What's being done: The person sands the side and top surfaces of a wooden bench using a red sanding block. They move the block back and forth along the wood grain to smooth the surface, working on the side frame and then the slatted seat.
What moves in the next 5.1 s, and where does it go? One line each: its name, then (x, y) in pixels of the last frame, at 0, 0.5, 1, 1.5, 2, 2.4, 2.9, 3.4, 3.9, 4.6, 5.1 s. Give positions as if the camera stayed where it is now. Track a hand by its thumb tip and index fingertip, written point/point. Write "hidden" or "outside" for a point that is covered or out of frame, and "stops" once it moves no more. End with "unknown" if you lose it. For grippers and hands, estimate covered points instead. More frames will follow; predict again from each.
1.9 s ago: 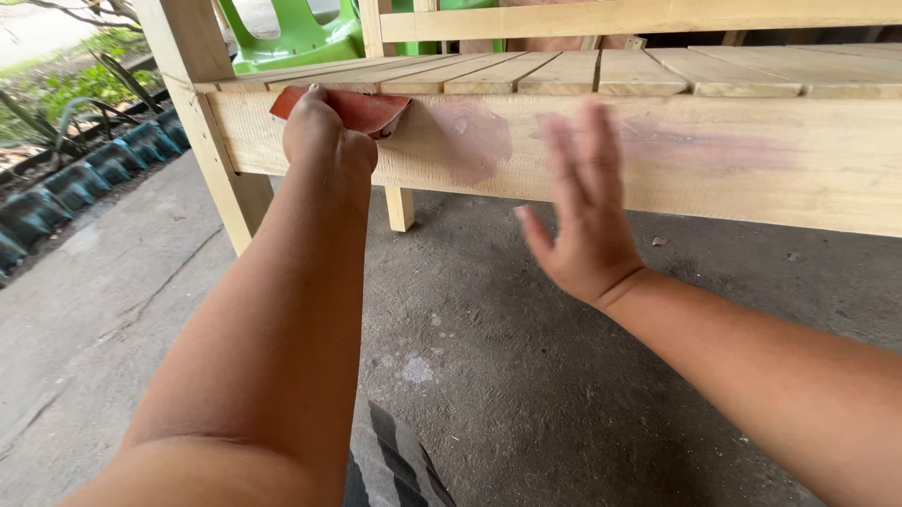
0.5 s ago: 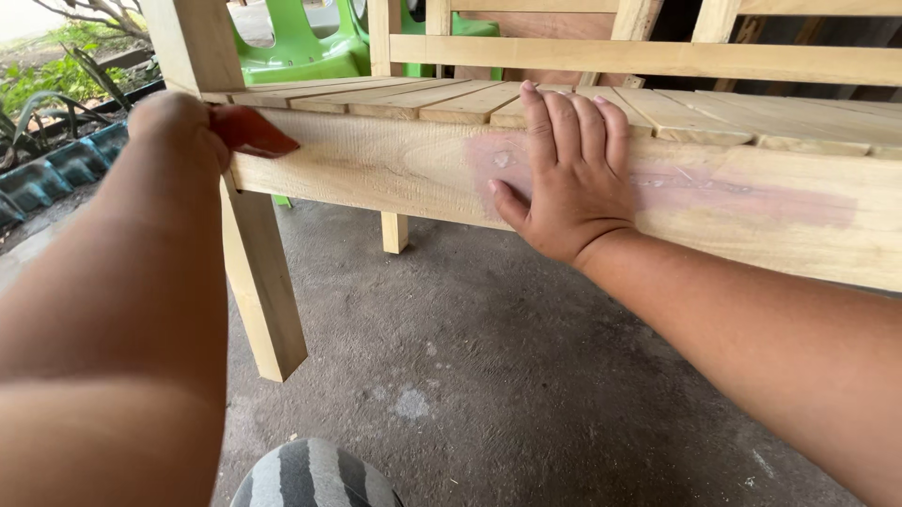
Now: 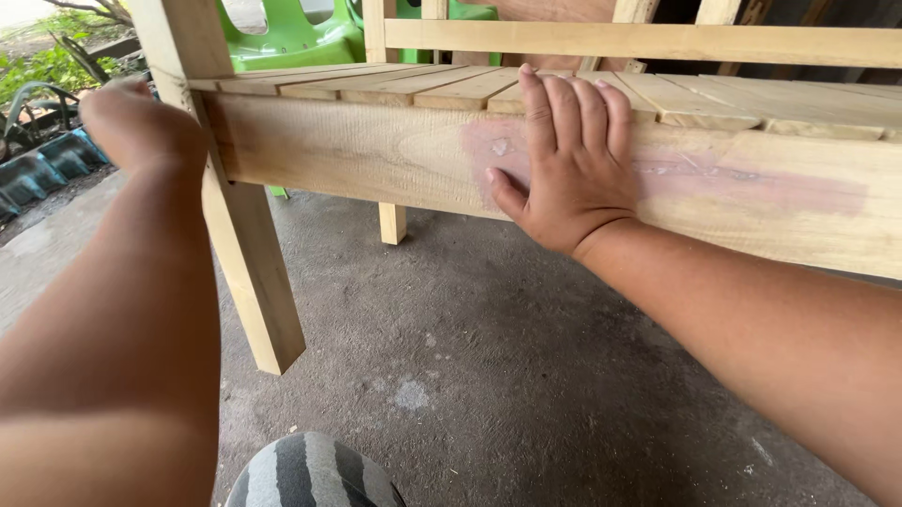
red sandpaper sheet: (242, 169) (238, 210) (235, 173) (255, 175) (273, 214) (253, 168) (285, 128) (247, 108) stops
left hand: (141, 100)/(149, 116) (195, 160)/(190, 141) (209, 105)/(185, 107) (204, 93)/(203, 99) (202, 152)/(210, 151) (151, 124)/(179, 108) (181, 112)/(208, 107) (146, 104)/(176, 100) (164, 89)/(189, 86) (152, 82)/(178, 78) (177, 83)/(201, 78)
right hand: (499, 168)/(537, 71) (504, 171)/(543, 72) (501, 172)/(538, 72) (503, 173)/(540, 75) (504, 170)/(540, 71) (504, 170)/(541, 71) (506, 171)/(543, 73) (504, 172)/(540, 74) (503, 170)/(540, 75) (491, 187)/(536, 80) (494, 188)/(540, 78)

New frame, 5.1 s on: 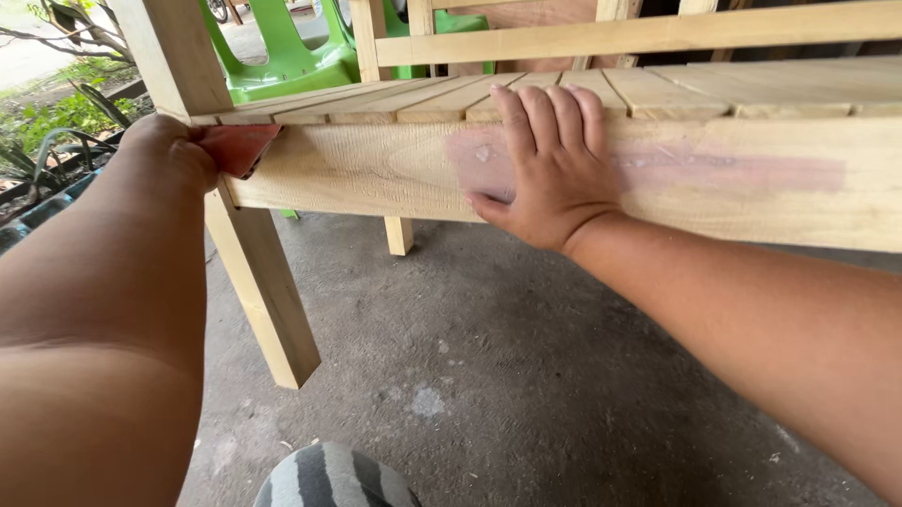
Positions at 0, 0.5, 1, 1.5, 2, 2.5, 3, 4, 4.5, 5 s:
red sandpaper sheet: (237, 146) (236, 152) (257, 160) (299, 152) (307, 154) (237, 154) (320, 153) (218, 143) (369, 149) (297, 145)
left hand: (171, 125)/(194, 119) (174, 125)/(197, 117) (197, 129)/(219, 120) (204, 138)/(226, 126) (195, 146)/(215, 133) (288, 134)/(304, 122) (259, 136)/(276, 125) (185, 137)/(214, 133) (315, 133)/(326, 130) (269, 124)/(286, 121)

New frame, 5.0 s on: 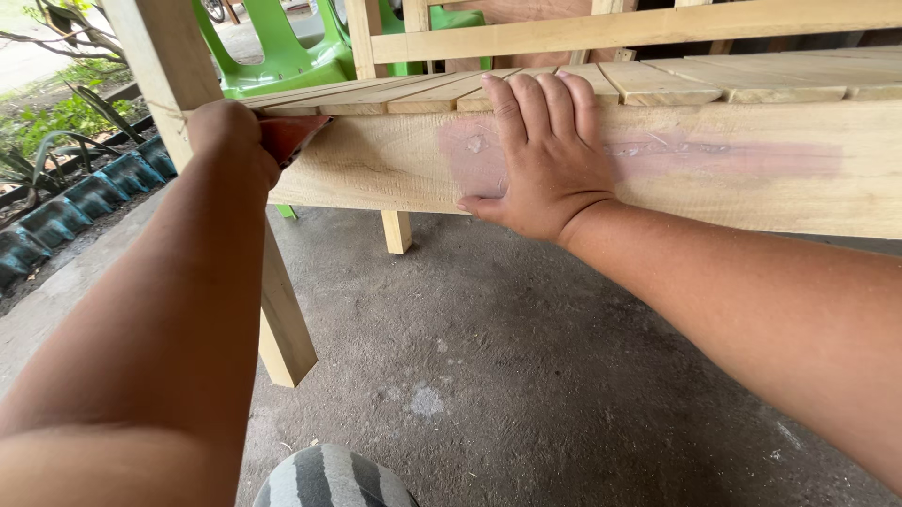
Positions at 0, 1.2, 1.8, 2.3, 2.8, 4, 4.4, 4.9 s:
red sandpaper sheet: (287, 137) (453, 125) (489, 134) (446, 127) (307, 120) (394, 127) (395, 129) (365, 130)
left hand: (259, 115)/(276, 111) (375, 118)/(383, 114) (404, 109)/(413, 109) (381, 105)/(388, 107) (319, 107)/(338, 106) (338, 100)/(345, 100) (338, 104)/(344, 109) (317, 107)/(328, 108)
right hand: (467, 204)/(495, 72) (594, 208)/(580, 124) (617, 197)/(579, 134) (607, 198)/(581, 132) (605, 199)/(582, 131) (544, 212)/(552, 105) stops

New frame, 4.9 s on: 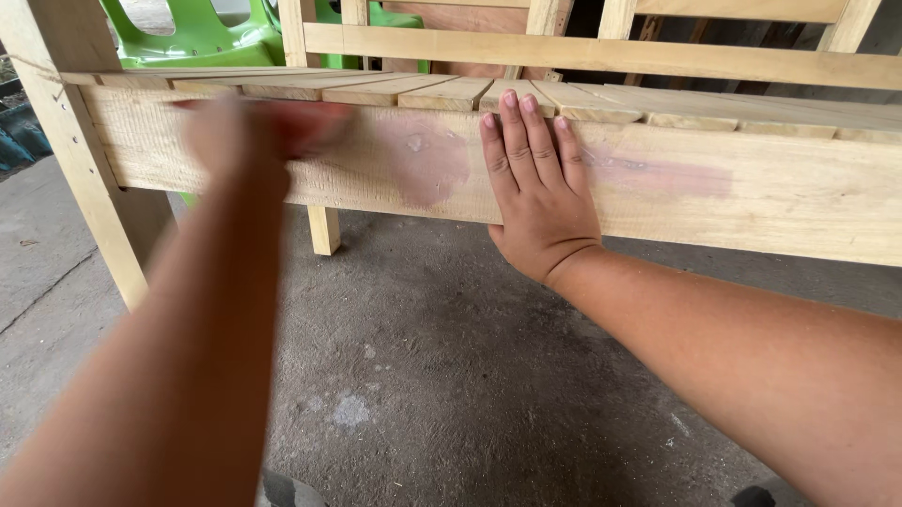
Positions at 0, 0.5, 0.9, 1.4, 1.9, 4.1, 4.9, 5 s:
red sandpaper sheet: (302, 125) (164, 140) (131, 59) (292, 126) (281, 118) (216, 137) (327, 103) (341, 105)
left hand: (247, 96)/(260, 99) (85, 48)/(66, 46) (156, 70)/(99, 53) (327, 92)/(287, 45) (327, 111)/(343, 67) (197, 105)/(162, 58) (353, 112)/(367, 58) (253, 95)/(247, 43)

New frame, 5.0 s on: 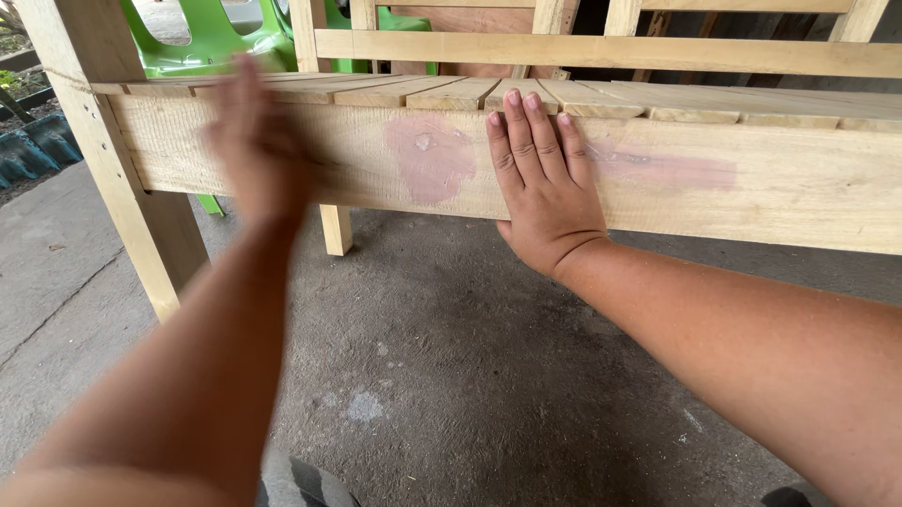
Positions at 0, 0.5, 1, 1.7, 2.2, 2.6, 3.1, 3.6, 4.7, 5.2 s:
red sandpaper sheet: (350, 108) (419, 115) (194, 122) (471, 107) (471, 108) (448, 109) (320, 100) (308, 106) (231, 163) (215, 150)
left hand: (267, 101)/(261, 51) (470, 118)/(467, 60) (229, 89)/(204, 53) (534, 138)/(541, 77) (535, 139)/(540, 76) (488, 140)/(508, 89) (371, 121)/(374, 67) (363, 106)/(355, 57) (236, 105)/(207, 67) (232, 99)/(199, 72)
right hand: (496, 214)/(492, 113) (522, 214)/(524, 118) (533, 217)/(541, 121) (534, 214)/(541, 132) (530, 215)/(538, 134) (533, 225)/(534, 126) (535, 222)/(536, 125) (540, 215)/(532, 128) (540, 210)/(531, 127) (549, 199)/(533, 127)

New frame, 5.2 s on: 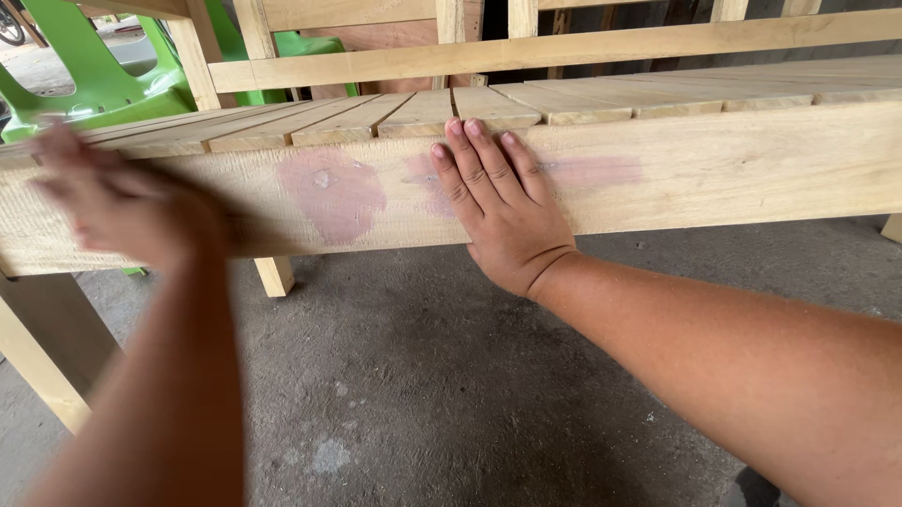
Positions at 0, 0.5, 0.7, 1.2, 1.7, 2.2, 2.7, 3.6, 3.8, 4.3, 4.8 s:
red sandpaper sheet: (87, 211) (165, 238) (157, 228) (218, 179) (286, 124) (361, 64) (369, 95) (260, 151) (286, 120) (180, 163) outside
left hand: (97, 152)/(52, 125) (167, 167)/(106, 150) (143, 157)/(82, 139) (83, 118)/(53, 87) (351, 65)/(338, 96) (371, 81)/(356, 126) (361, 104)/(356, 93) (319, 144)/(313, 91) (336, 153)/(334, 104) (240, 144)/(218, 98) outside

